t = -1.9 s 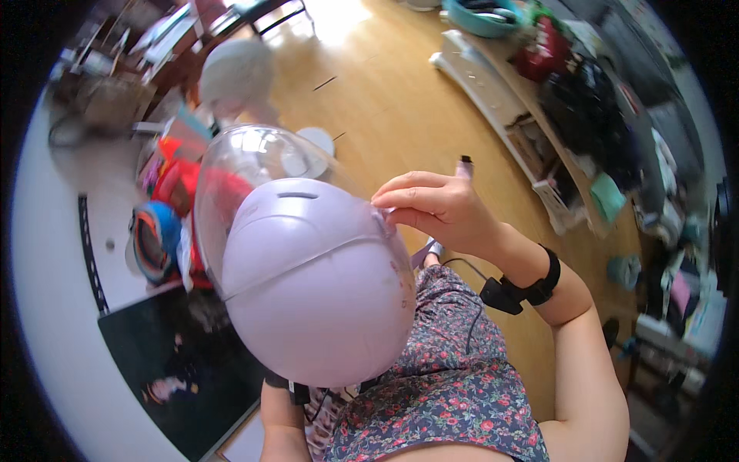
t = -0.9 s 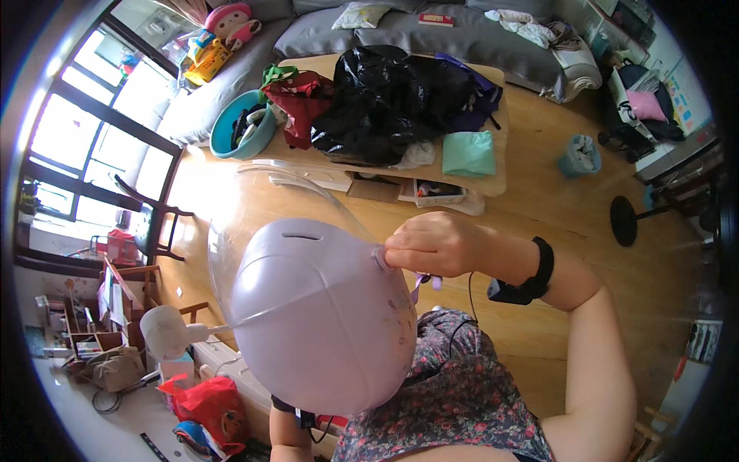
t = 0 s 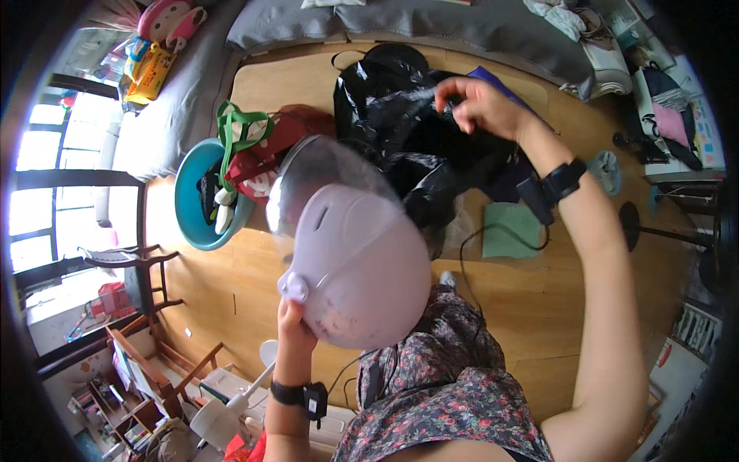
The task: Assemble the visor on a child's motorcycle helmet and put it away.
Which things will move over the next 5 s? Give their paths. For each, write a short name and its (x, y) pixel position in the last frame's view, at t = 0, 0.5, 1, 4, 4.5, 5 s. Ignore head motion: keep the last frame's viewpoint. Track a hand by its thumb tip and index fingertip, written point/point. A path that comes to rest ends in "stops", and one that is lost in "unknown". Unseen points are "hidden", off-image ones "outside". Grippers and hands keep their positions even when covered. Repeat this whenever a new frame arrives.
lilac helmet with clear visor: (352, 256) (444, 188) hidden hidden hidden hidden
black plastic bag: (418, 141) (564, 125) (414, 131) hidden (472, 329) (327, 420)
left hand: (290, 296)/(306, 267) (391, 128)/(407, 122) (453, 202)/(436, 184) (401, 326)/(402, 318) (440, 382)/(443, 362) (352, 446)/(344, 440)
right hand: (458, 112)/(437, 99) (612, 43)/(508, 36) outside unknown

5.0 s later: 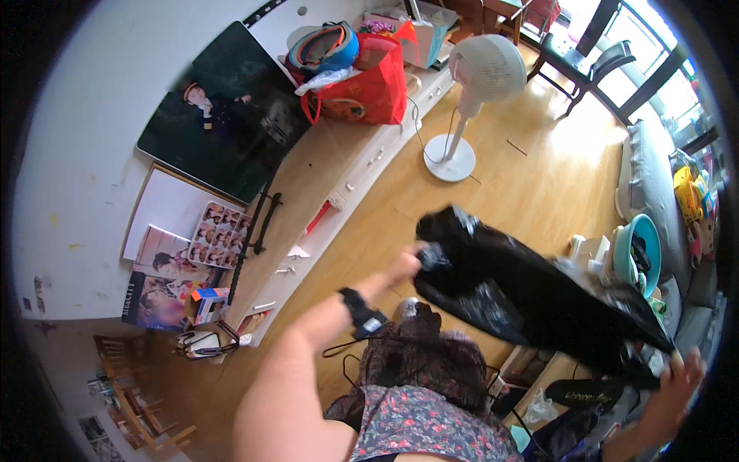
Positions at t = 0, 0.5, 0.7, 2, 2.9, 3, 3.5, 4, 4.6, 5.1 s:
black plastic bag: (525, 295) (443, 174) (398, 167) (314, 141) (268, 124) (268, 128) (312, 123) (583, 111) (653, 107) (681, 104)
blue helmet with tinted visor: (323, 49) (323, 49) (323, 49) (323, 49) (323, 49) (316, 51) (404, 78) (607, 187) (616, 177) (614, 123)
left hand: (424, 263)/(433, 256) (330, 226)/(341, 226) (271, 215)/(275, 205) (256, 240)/(256, 244) (234, 163)/(258, 150) (239, 168)/(263, 154) (318, 179)/(313, 133) (600, 160)/(571, 130) (656, 108)/(648, 109) (678, 83)/(674, 93)

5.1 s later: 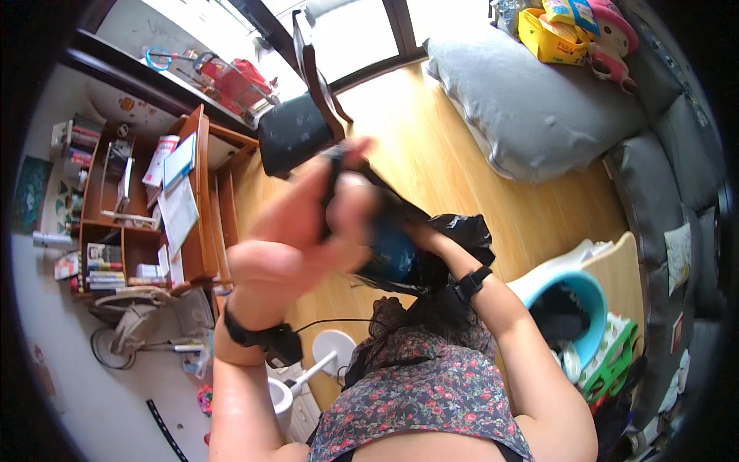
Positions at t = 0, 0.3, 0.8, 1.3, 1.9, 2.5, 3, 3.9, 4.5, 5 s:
black plastic bag: (416, 248) (344, 96) outside outside outside outside outside outside outside (245, 3)
dark-framed sliding glass door: (346, 35) (346, 35) (346, 35) outside outside outside outside stops
left hand: (289, 274)/(371, 155) (246, 35)/(272, 33) outside outside outside outside outside outside outside (237, 6)/(238, 8)
right hand: (401, 223)/(399, 212) (489, 139)/(492, 137) outside outside outside outside outside outside outside outside

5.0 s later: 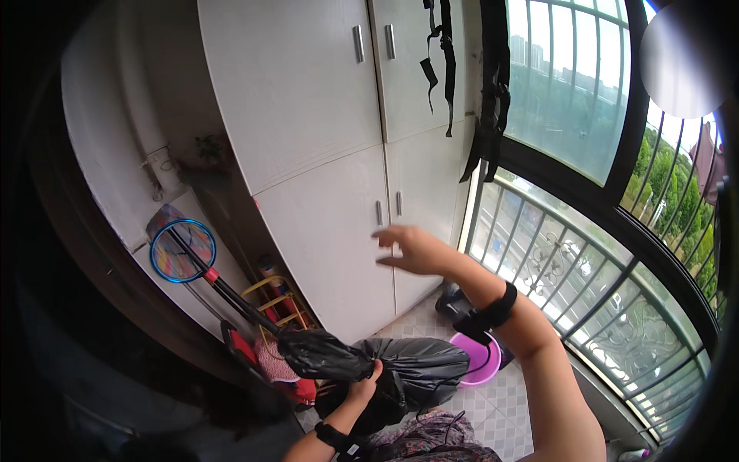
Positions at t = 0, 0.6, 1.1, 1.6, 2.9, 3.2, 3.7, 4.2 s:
black plastic bag: (393, 375) (335, 334) (359, 318) (381, 304) (409, 326) (429, 270) (418, 176) (341, 35)
white cabinet door with metal handle: (425, 64) (418, 53) (509, 62) (508, 80) stops
white cabinet door with metal handle: (294, 87) (294, 87) (294, 87) (273, 78) (156, 172) stops
black straps with buckles: (462, 75) (462, 75) (598, 97) (476, 56) stops
left hand: (376, 360)/(374, 361) (307, 376)/(306, 387) (318, 325)/(317, 338) (328, 305)/(320, 306) (361, 304)/(357, 300) (363, 214)/(382, 216) (294, 103)/(305, 92) (233, 12)/outside
right hand: (381, 259)/(374, 234) (401, 46)/(406, 53) (572, 77)/(569, 77) (374, 117)/(378, 103) (428, 266)/(427, 257) (467, 314)/(455, 318) (469, 236)/(444, 222) (414, 53)/(381, 43)

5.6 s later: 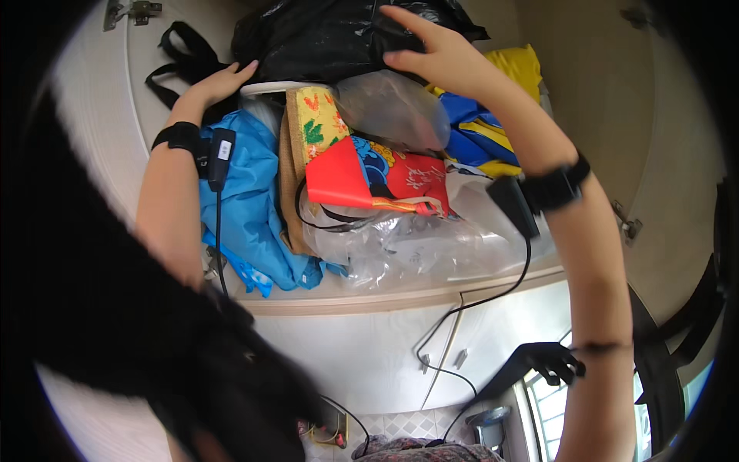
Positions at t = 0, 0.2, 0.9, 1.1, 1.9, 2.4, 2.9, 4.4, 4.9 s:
black plastic bag: (346, 40) (367, 44) (351, 23) (351, 23) (351, 23) (351, 23) (351, 23) hidden hidden
white cabinet door with metal handle: (676, 185) (676, 185) (676, 185) (702, 196) hidden hidden hidden (638, 148) (615, 134)
white cabinet door with metal handle: (92, 139) (92, 139) (118, 269) (94, 242) hidden (255, 120) (268, 82) stops
black straps with buckles: (658, 358) (658, 358) (658, 358) (658, 358) hidden hidden hidden hidden (681, 257)
left hand: (256, 64)/(233, 61) (242, 56)/(222, 52) unknown
right hand: (391, 60)/(385, 14) (534, 191)/(485, 139) unknown

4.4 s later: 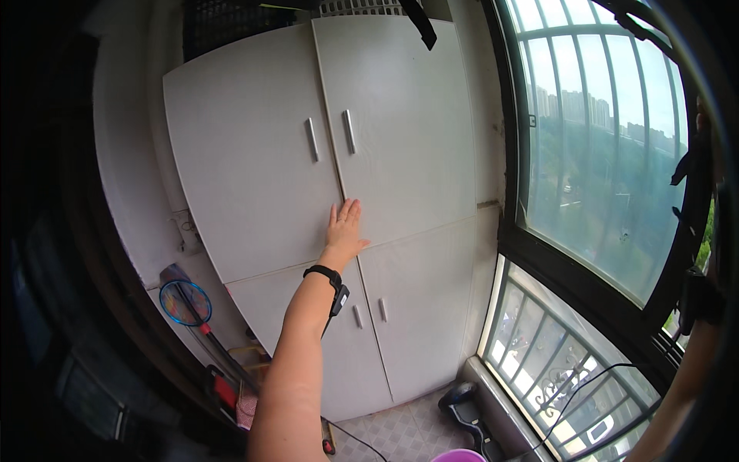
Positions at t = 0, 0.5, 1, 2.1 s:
white cabinet door with metal handle: (404, 133) (386, 133) (402, 124) (379, 126)
black straps with buckles: (691, 162) (471, 171) (361, 151) (361, 151)
left hand: (360, 235)/(351, 199) (354, 217)/(337, 182) (365, 180)/(342, 157) (327, 44)/(305, 30)
right hand: (681, 90)/(679, 84) (546, 233)/(560, 180) outside (510, 427)/(516, 423)

